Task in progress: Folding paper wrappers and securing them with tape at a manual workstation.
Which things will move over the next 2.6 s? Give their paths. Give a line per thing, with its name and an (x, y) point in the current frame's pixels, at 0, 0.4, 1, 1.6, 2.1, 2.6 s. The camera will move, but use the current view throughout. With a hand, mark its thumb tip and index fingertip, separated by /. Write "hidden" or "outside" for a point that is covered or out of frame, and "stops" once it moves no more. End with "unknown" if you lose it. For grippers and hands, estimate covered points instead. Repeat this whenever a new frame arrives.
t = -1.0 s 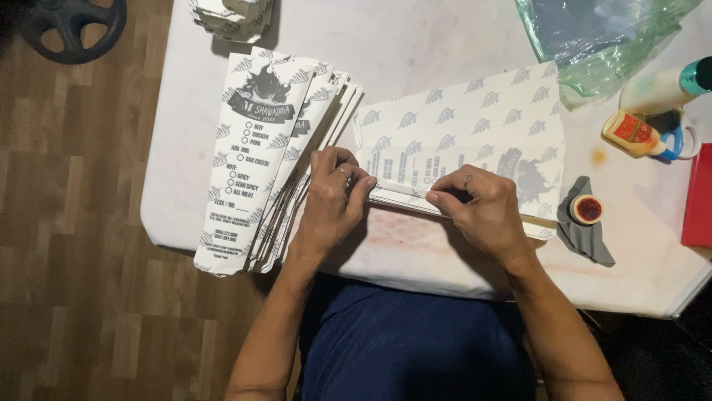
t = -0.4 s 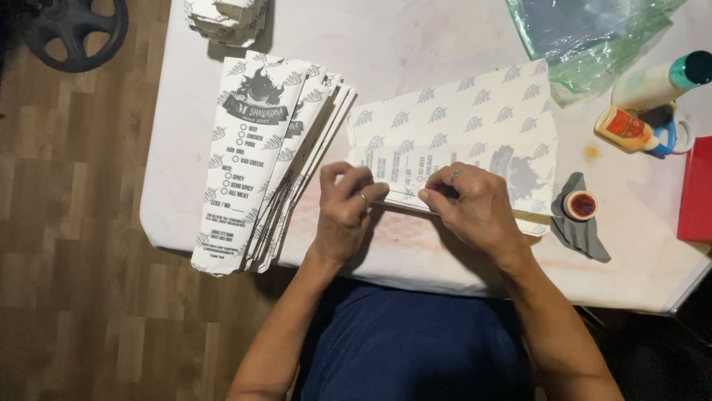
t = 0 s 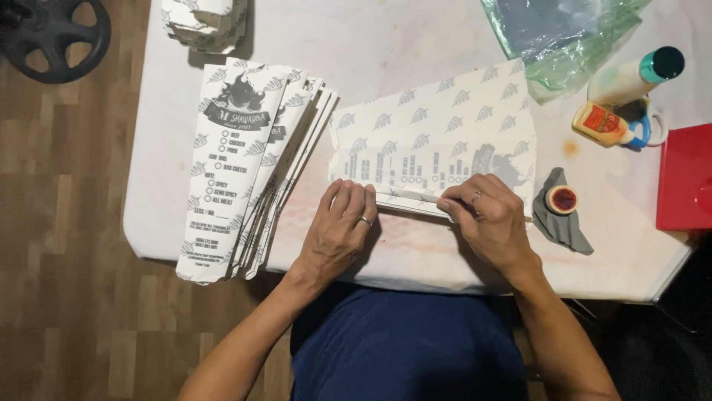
left hand: (372, 207)/(378, 188) (404, 235)/(402, 191) (413, 249)/(423, 197) stops
right hand: (441, 197)/(443, 196) (439, 199)/(439, 191) (456, 200)/(463, 199) (474, 199)/(488, 203) (534, 205)/(544, 210) (552, 218)/(566, 203)

